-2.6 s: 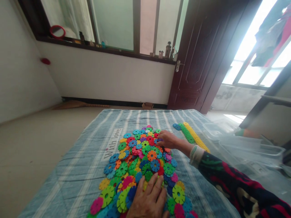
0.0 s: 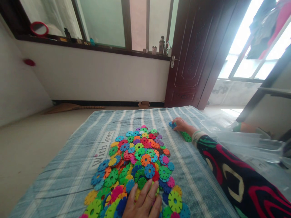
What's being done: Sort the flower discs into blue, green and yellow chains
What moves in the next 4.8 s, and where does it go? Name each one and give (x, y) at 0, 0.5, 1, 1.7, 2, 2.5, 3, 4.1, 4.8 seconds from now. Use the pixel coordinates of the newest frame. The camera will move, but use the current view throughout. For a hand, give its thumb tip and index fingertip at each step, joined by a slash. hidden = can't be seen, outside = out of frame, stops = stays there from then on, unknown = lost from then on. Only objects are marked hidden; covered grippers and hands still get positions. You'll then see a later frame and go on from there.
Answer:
blue flower disc: (150, 171) (150, 171) (150, 171) (150, 171) (150, 171) (150, 171) (152, 171) (174, 126) (178, 126)
right hand: (175, 129)/(172, 125) (174, 129)/(172, 124) (176, 124)/(174, 120) (173, 170)/(170, 169) (173, 178)/(169, 175) (173, 176)/(171, 177) (172, 174)/(170, 176) (181, 154)/(179, 157) (180, 154)/(178, 157)

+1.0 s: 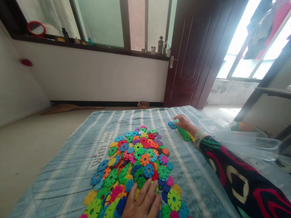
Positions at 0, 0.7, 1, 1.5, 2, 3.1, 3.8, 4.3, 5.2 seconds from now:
blue flower disc: (149, 170) (149, 170) (149, 170) (149, 170) (152, 170) (173, 126) (177, 126) stops
left hand: (157, 208)/(159, 199) (162, 217)/(164, 200) outside/(168, 211) (157, 203)/(159, 208) (154, 177)/(153, 175) (172, 123)/(170, 123) (171, 121)/(168, 121) (160, 149)/(160, 149) (161, 148)/(159, 147)
right hand: (175, 124)/(173, 120) (172, 170)/(169, 168) (172, 177)/(168, 175) (172, 175)/(170, 176) (171, 174)/(169, 175) (180, 154)/(178, 157) stops

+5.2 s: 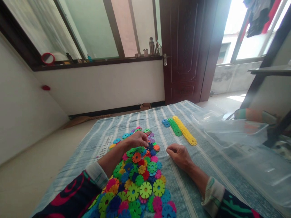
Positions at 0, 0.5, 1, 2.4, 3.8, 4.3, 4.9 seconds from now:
blue flower disc: (150, 146) (164, 125) hidden (167, 123) (167, 125) stops
left hand: (149, 146)/(147, 145) (163, 123)/(162, 124) unknown

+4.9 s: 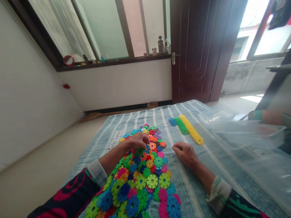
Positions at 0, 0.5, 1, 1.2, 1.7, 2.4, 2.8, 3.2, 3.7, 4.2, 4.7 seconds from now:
light blue flower disc: (147, 148) (164, 126) (171, 123) (173, 122) (173, 121) (173, 120) (173, 120) (166, 121) (160, 127) stops
left hand: (145, 148)/(148, 145) (163, 125)/(163, 124) unknown

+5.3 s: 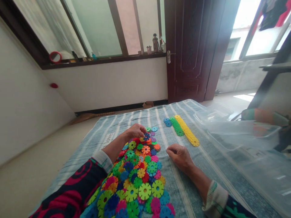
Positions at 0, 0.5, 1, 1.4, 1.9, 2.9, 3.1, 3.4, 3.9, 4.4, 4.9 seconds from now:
blue flower disc: (147, 136) (165, 126) (168, 124) (168, 123) (168, 123) (169, 126) stops
left hand: (144, 137)/(146, 135) (166, 122)/(165, 123) (169, 119)/(167, 119) (169, 127)/(167, 125) (169, 127)/(167, 125) (130, 159)/(133, 160) (124, 160)/(128, 160) (117, 165)/(120, 167) (126, 175)/(128, 173) (127, 180)/(129, 177) (125, 177)/(127, 176)

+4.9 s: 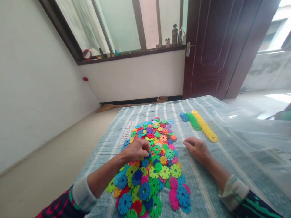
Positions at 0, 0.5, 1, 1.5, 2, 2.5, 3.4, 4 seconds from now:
dark blue flower disc: (149, 155) (171, 127) (184, 116) (185, 117) (185, 116) (185, 119) stops
left hand: (147, 154)/(148, 154) (170, 126)/(170, 125) (184, 113)/(182, 113) (183, 116)/(182, 115) (185, 120)/(184, 118) (159, 124)/(159, 125) (140, 143)/(143, 141) (140, 144)/(144, 142)

